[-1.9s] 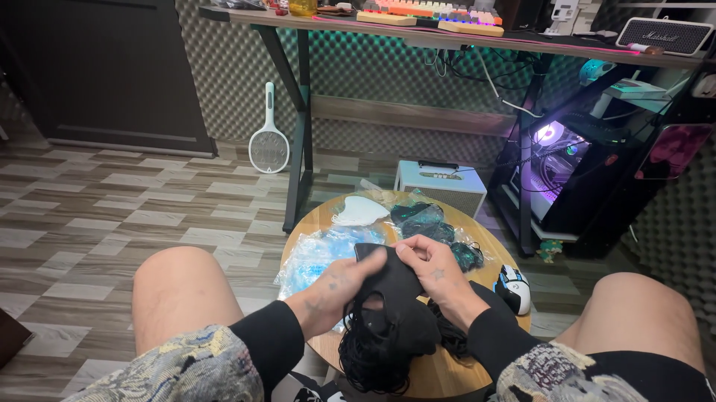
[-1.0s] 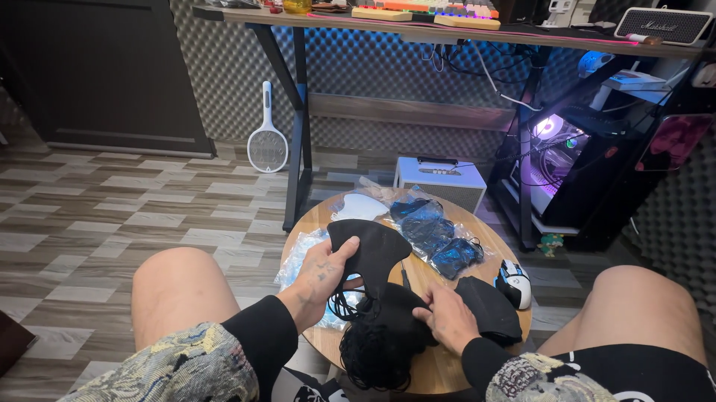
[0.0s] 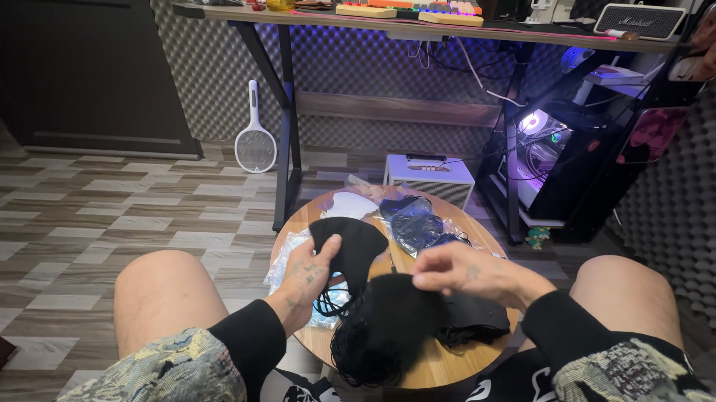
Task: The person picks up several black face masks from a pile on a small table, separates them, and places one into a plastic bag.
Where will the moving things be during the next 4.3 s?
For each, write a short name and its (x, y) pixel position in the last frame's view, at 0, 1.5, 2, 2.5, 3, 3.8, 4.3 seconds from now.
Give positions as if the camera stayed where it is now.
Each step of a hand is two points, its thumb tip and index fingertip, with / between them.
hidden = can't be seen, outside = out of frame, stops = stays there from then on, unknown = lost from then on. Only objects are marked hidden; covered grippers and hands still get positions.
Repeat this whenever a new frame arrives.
stack of black face masks: (352, 246) (384, 265) (377, 264) (351, 244) (349, 244) (356, 251) (369, 256)
black face mask: hidden hidden hidden (386, 309) (397, 301) (381, 266) (371, 257)
left hand: (343, 231)/(344, 239) (353, 224)/(374, 225) (372, 249)/(378, 267) (338, 233)/(347, 239) (337, 233)/(346, 240) (369, 237)/(371, 252) (361, 228)/(369, 245)
right hand: (414, 279)/(413, 283) (402, 238)/(385, 243) (403, 226)/(382, 240) (399, 317)/(412, 299) (417, 294)/(427, 299) (387, 246)/(389, 245) (378, 232)/(381, 227)

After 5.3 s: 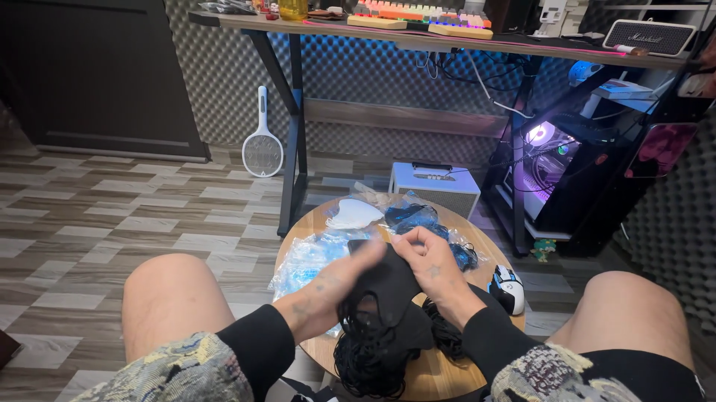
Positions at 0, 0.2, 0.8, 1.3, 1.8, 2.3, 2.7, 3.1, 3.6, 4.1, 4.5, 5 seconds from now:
stack of black face masks: (384, 277) (374, 262) (357, 248) (358, 257) (378, 267) (386, 271) (392, 290) (390, 273) (363, 253) stops
black face mask: hidden (400, 321) (395, 315) (405, 311) (383, 266) hidden hidden hidden hidden hidden hidden hidden
left hand: (376, 237)/(395, 269) (367, 253)/(372, 264) (344, 239)/(350, 242) (358, 246)/(353, 256) (395, 263)/(393, 276) (382, 249)/(387, 271) (367, 246)/(374, 250) (391, 249)/(393, 265) (361, 246)/(356, 254) (351, 250)/(358, 253) stops
right hand: (394, 235)/(398, 252) (421, 237)/(405, 256) (419, 320)/(429, 320) (414, 287)/(415, 290) (399, 249)/(407, 247) (404, 250)/(397, 244) (412, 268)/(394, 267) (403, 246)/(393, 237) (418, 271)/(421, 273) (418, 318)/(425, 322) (400, 318)/(414, 310) (413, 303)/(424, 310)

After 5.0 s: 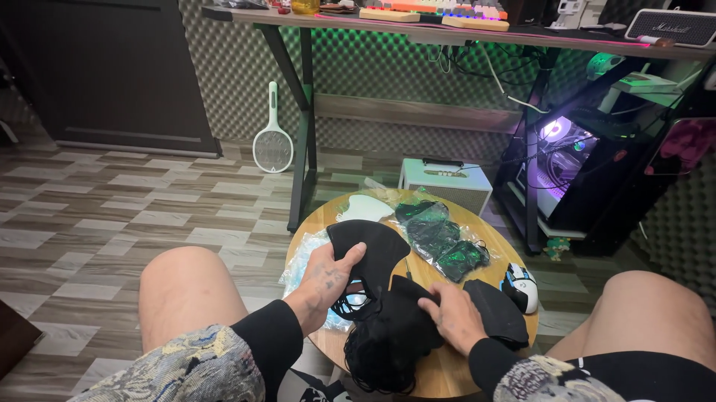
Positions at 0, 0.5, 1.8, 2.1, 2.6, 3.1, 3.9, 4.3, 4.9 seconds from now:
stack of black face masks: (370, 250) (373, 255) (408, 267) (407, 266) (422, 260) (447, 274) (434, 274) (430, 266) (438, 266)
black face mask: (406, 309) (423, 301) hidden hidden hidden hidden hidden hidden hidden
clear plastic bag: (330, 266) (330, 266) (330, 266) (330, 266) (330, 266) (330, 266) (385, 224) (403, 233) (367, 286)
left hand: (361, 244)/(367, 248) (370, 246)/(365, 255) (379, 209)/(390, 210) (376, 207)/(390, 217) (412, 244)/(403, 241) (325, 281)/(295, 272) (369, 218)/(372, 213) (382, 241)/(358, 200) (368, 268)/(371, 226)
right hand: (423, 300)/(434, 307) (431, 276)/(428, 279) (423, 239)/(412, 234) (424, 243)/(412, 239) (428, 229)/(441, 258) (461, 260)/(456, 274) (449, 259)/(423, 262) (438, 248)/(435, 260) (432, 244)/(436, 251)

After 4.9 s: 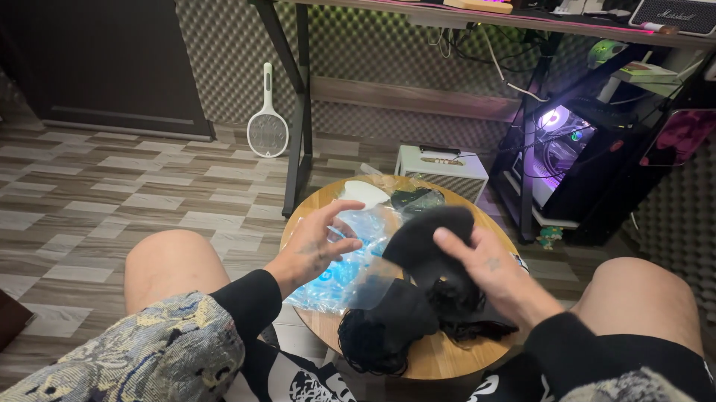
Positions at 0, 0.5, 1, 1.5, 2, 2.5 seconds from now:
stack of black face masks: (431, 246) (430, 232) (421, 256) (382, 288) (395, 256) (385, 249)
clear plastic bag: (358, 255) (366, 285) (379, 290) (376, 296) (381, 255) (396, 242)
left hand: (362, 247)/(366, 207) (377, 259)/(392, 222) (400, 261)/(414, 212) (398, 259)/(416, 216) (394, 230)/(369, 222) (408, 223)/(391, 222)
right hand: (426, 224)/(429, 232) (429, 220)/(426, 221) (404, 257)/(409, 259) (402, 274)/(393, 272) (415, 251)/(410, 240) (411, 245)/(412, 242)

